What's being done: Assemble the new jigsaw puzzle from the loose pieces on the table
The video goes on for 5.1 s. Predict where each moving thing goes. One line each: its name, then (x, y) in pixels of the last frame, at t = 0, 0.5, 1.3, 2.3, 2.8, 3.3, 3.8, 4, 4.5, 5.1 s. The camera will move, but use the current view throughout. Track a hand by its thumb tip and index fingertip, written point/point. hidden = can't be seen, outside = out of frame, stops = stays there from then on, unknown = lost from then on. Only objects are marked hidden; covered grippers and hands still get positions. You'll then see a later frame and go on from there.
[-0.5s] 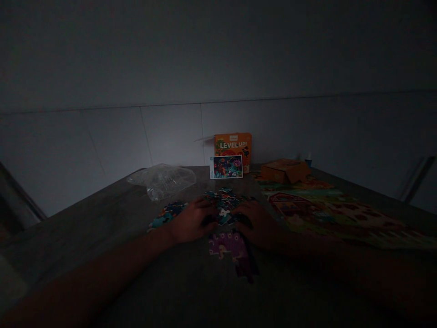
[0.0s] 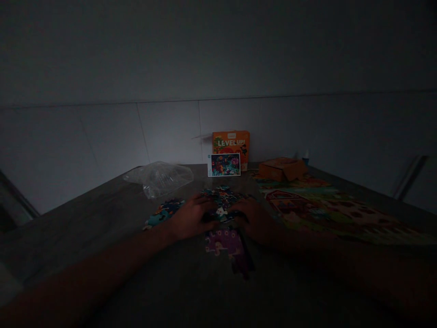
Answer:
dark blue puzzle piece: hidden hidden hidden (230, 212) (222, 225) hidden hidden hidden hidden hidden
left hand: (217, 224)/(219, 210) (203, 204)/(201, 196) (217, 232)/(221, 221) (208, 212)/(215, 215) (216, 230)/(217, 228) (212, 222)/(219, 218) (212, 223)/(219, 221) (210, 222)/(217, 214) (180, 201)/(181, 193) (175, 212)/(173, 208)
right hand: (238, 219)/(229, 214) (245, 221)/(230, 205) (236, 221)/(230, 211) (239, 211)/(234, 209) (233, 231)/(231, 227) (241, 208)/(236, 198) (236, 217)/(228, 210) (237, 217)/(230, 208) stops

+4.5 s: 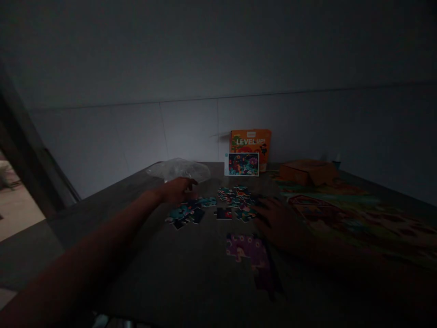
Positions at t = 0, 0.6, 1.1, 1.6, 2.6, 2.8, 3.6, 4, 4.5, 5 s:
teal and navy puzzle piece: hidden hidden hidden (221, 206) (240, 223) (241, 223) (237, 226) (237, 226) (237, 226) (238, 231)
left hand: (198, 196)/(198, 188) (193, 206)/(191, 202) (194, 190)/(202, 184) (224, 205)/(224, 201) (232, 224)/(236, 219) (233, 222)/(237, 220) (232, 224)/(235, 219) (232, 223)/(235, 219) (232, 224)/(235, 220) (230, 230)/(232, 228)
right hand: (256, 217)/(250, 207) (256, 217)/(251, 208) (256, 217)/(251, 208) (254, 219)/(245, 205) (252, 226)/(240, 215) (253, 225)/(240, 214) (251, 230)/(240, 218) (251, 229)/(239, 217) (250, 230)/(239, 218) (249, 231)/(240, 225)

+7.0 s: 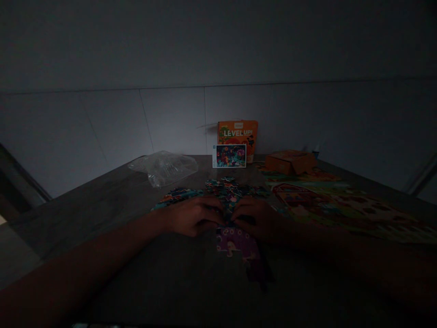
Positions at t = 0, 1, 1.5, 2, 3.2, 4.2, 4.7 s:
left hand: (219, 228)/(227, 231) (222, 239)/(228, 225) (222, 238)/(229, 217) (222, 238)/(231, 217) (221, 237)/(229, 236) (218, 228)/(229, 220) (218, 223)/(222, 221)
right hand: (236, 220)/(231, 222) (237, 220)/(231, 221) (238, 217)/(230, 219) (239, 216)/(232, 218) (239, 221)/(233, 222) (248, 220)/(239, 218) (246, 245)/(236, 242)

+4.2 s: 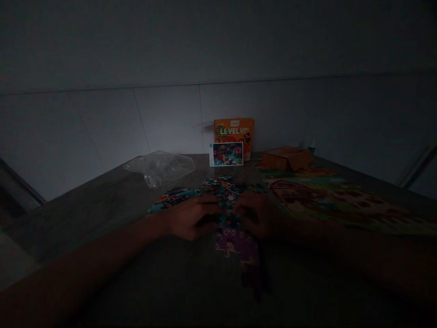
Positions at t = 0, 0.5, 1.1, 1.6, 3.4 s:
left hand: (216, 227)/(226, 218) (215, 221)/(219, 219) (209, 228)/(218, 219) (208, 226)/(216, 221) (223, 218)/(214, 212)
right hand: (245, 218)/(236, 216) (243, 243)/(233, 240) (243, 226)/(233, 217) (242, 230)/(236, 228) (240, 239)/(241, 244)

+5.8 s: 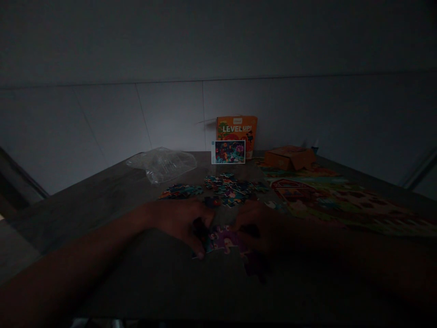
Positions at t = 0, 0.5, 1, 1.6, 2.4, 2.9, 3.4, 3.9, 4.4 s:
teal and navy puzzle piece: (203, 244) (202, 244) (202, 243) (202, 241) (201, 239) (202, 239) (204, 234) stops
left hand: (203, 263)/(202, 236) (211, 259)/(214, 231) (213, 259)/(209, 244) (208, 251)/(213, 245) (206, 242)/(215, 244) (208, 232)/(210, 239) (188, 194)/(178, 193) (180, 192)/(183, 184) (183, 186)/(181, 190)

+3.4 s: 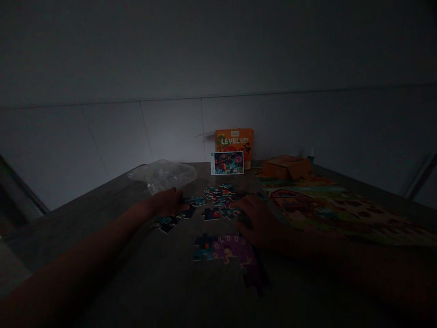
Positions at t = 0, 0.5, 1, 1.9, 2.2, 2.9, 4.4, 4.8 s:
blue and pink puzzle piece: hidden (188, 197) (190, 196) (207, 218) (209, 219) (210, 208) hidden hidden
left hand: (188, 206)/(178, 205) (180, 204)/(183, 196) (183, 199)/(181, 202) (211, 217)/(220, 212) (200, 223)/(223, 211) (203, 210)/(210, 207) (216, 226)/(225, 219) (217, 226)/(226, 217)
right hand: (241, 222)/(231, 208) (240, 223)/(230, 210) (242, 223)/(232, 214) (239, 222)/(229, 212) (239, 224)/(229, 214) (239, 227)/(228, 217) (240, 219)/(230, 211) (240, 222)/(225, 206)

